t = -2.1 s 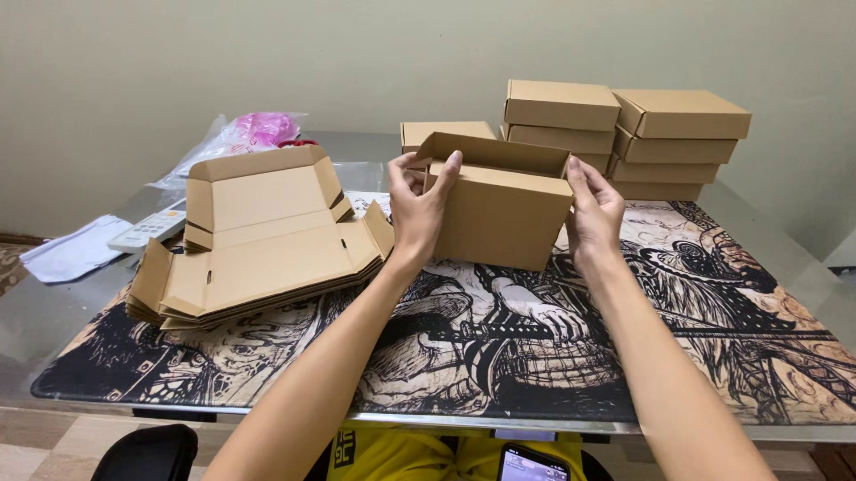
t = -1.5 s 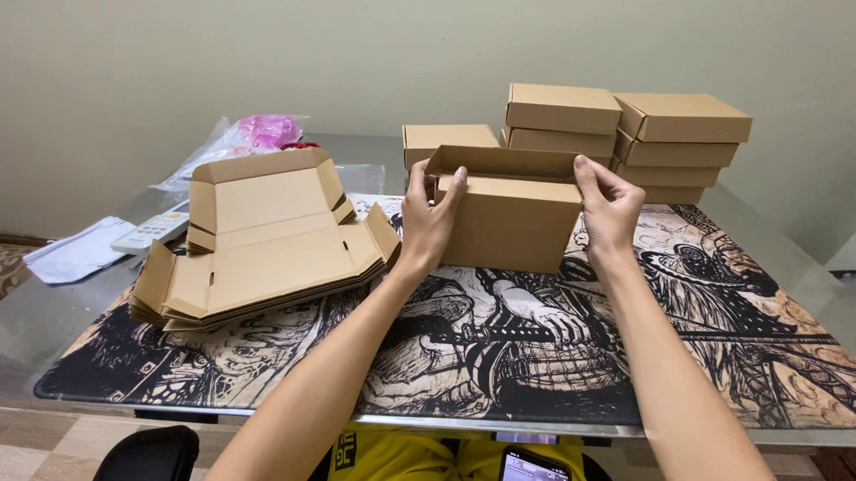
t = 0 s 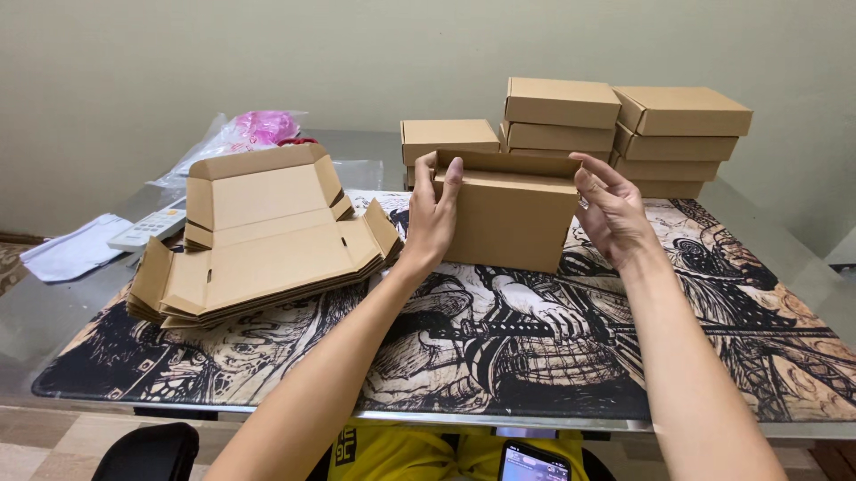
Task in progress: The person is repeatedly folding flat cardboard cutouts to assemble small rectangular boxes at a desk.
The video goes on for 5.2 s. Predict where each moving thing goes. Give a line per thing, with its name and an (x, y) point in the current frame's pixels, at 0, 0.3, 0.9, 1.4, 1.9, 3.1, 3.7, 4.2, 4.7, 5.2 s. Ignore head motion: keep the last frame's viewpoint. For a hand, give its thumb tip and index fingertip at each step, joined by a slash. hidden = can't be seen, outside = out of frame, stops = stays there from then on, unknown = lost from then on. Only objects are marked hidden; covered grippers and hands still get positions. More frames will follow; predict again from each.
folded brown cardboard box: (506, 216) (507, 218) (505, 217) (503, 206) (489, 144) (419, 118) stops
left hand: (450, 159)/(443, 153) (438, 161)/(448, 166) (435, 163)/(443, 162) (443, 152)/(438, 154) (426, 137)/(434, 115) (419, 138)/(395, 108) (170, 260)/(161, 275) (158, 265)/(171, 267) (149, 241)/(165, 245) (147, 250)/(145, 273)
right hand: (580, 171)/(576, 157) (576, 165)/(566, 162) (562, 174)/(559, 191) (573, 172)/(563, 185) (540, 162)/(537, 135) (417, 183)/(413, 179) (375, 248)/(377, 216) (372, 232)/(378, 238) (374, 225)/(372, 225) (379, 226)/(374, 215)

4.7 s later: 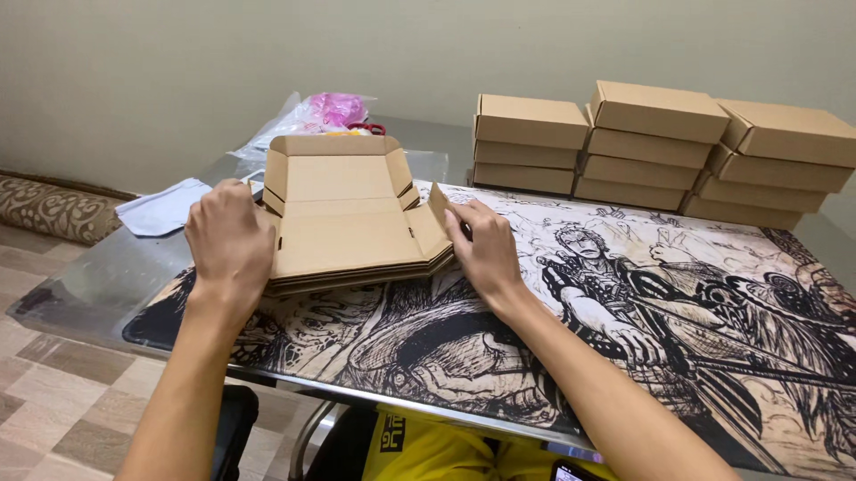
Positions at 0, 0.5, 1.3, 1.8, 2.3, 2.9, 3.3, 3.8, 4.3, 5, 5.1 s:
brown cardboard box cutout: (342, 216) (346, 217) (397, 93) (572, 160) (548, 156) (510, 132) (518, 124) (520, 119) (512, 111) (503, 116) (497, 116)
left hand: (241, 207)/(252, 211) (240, 215)/(237, 236) (232, 123)/(212, 88) (496, 150)/(489, 152) (485, 158)/(479, 165) (458, 150)/(442, 161) (477, 156)/(457, 164) (494, 170)/(476, 164) (486, 160)/(470, 161) (561, 172)/(517, 150) (539, 183)/(506, 173)
right hand: (448, 216)/(444, 215) (453, 218)/(449, 206) (555, 143)/(550, 132) (735, 163)/(730, 156) (686, 186)/(700, 165) (577, 218)/(575, 192) (618, 190)/(615, 183) (617, 196)/(616, 183) (602, 209)/(605, 200) stops

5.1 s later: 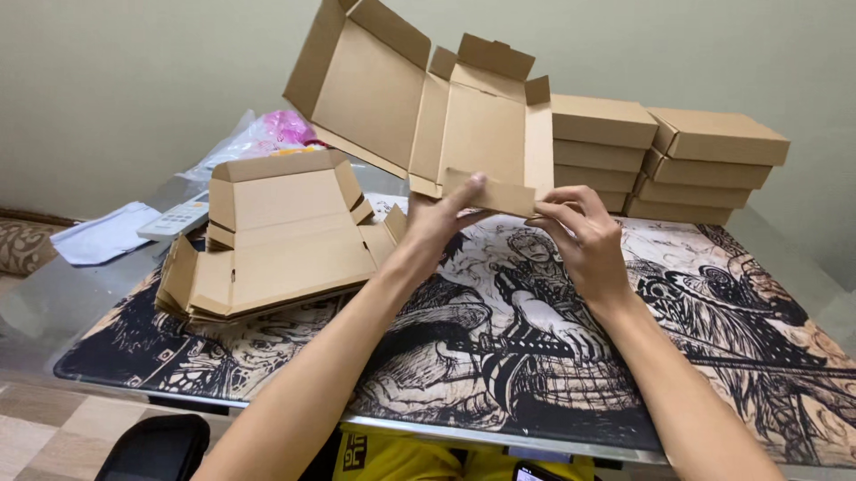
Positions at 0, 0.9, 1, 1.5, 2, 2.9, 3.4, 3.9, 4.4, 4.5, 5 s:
brown cardboard box cutout: (437, 131) (508, 167) (506, 167) (500, 188) (512, 212) (517, 239) (521, 261) (522, 266) (526, 271) (528, 269) (548, 271)
left hand: (482, 194)/(453, 185) (467, 176)/(452, 161) (461, 174)/(450, 161) (427, 159)/(436, 178) (424, 152)/(454, 182) (463, 167)/(466, 148) (471, 186)/(442, 146) (460, 193)/(461, 140) (474, 188)/(470, 142) (473, 184)/(469, 154) (496, 241)/(489, 224)
right hand: (537, 217)/(539, 211) (664, 173)/(618, 178) (660, 168)/(613, 179) (586, 225)/(589, 207) (595, 206)/(595, 200) (597, 190)/(600, 193) (598, 196)/(610, 154) (597, 204)/(607, 159) (604, 192)/(620, 170) (613, 186)/(623, 166) (642, 174)/(642, 161)

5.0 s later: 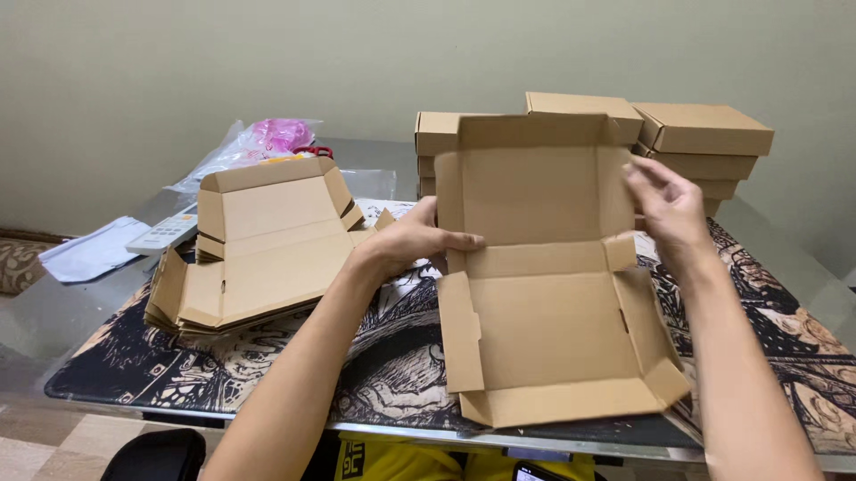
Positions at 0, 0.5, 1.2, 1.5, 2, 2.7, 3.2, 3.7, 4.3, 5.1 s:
brown cardboard box cutout: (538, 270) (452, 130) (446, 135) (454, 128) (462, 140) (452, 145) (451, 158) (447, 154) (468, 135) (464, 127)
left hand: (484, 242)/(477, 226) (442, 186)/(413, 174) (442, 199)/(418, 180) (447, 202)/(426, 182) (461, 201)/(444, 185) (466, 204)/(431, 164) (459, 226)/(459, 217) (458, 224)/(452, 216) (474, 202)/(461, 205) (421, 173)/(424, 184)
right hand: (627, 170)/(626, 157) (594, 162)/(592, 136) (562, 188)/(557, 188) (563, 194)/(559, 181) (558, 199)/(566, 168) (544, 209)/(564, 157) (545, 209)/(561, 158) (540, 208)/(560, 156) (554, 204)/(575, 154) (549, 210)/(525, 182)

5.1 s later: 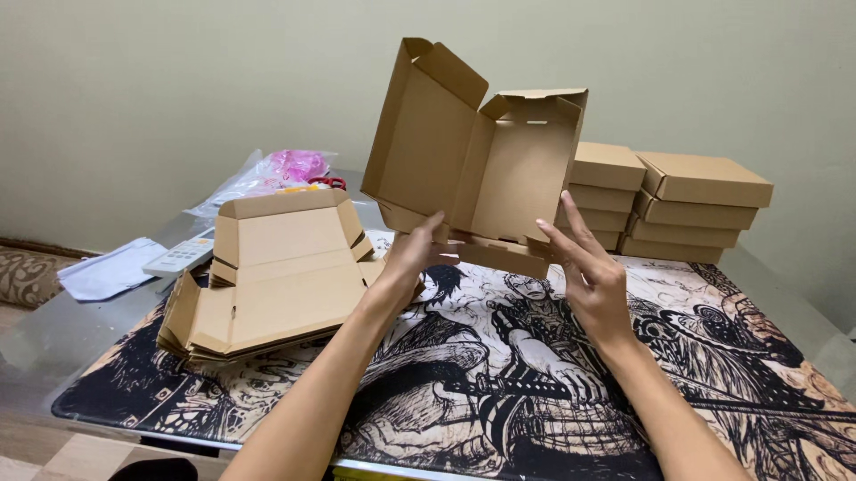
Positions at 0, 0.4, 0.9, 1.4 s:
brown cardboard box cutout: (479, 171) (480, 168) (489, 171) (511, 172)
left hand: (436, 212)/(437, 221) (439, 210)/(441, 217) (453, 212)/(446, 202) (482, 234)/(478, 228)
right hand: (558, 254)/(536, 227) (562, 249)/(535, 238) (552, 262)/(539, 233) (551, 243)/(601, 204)

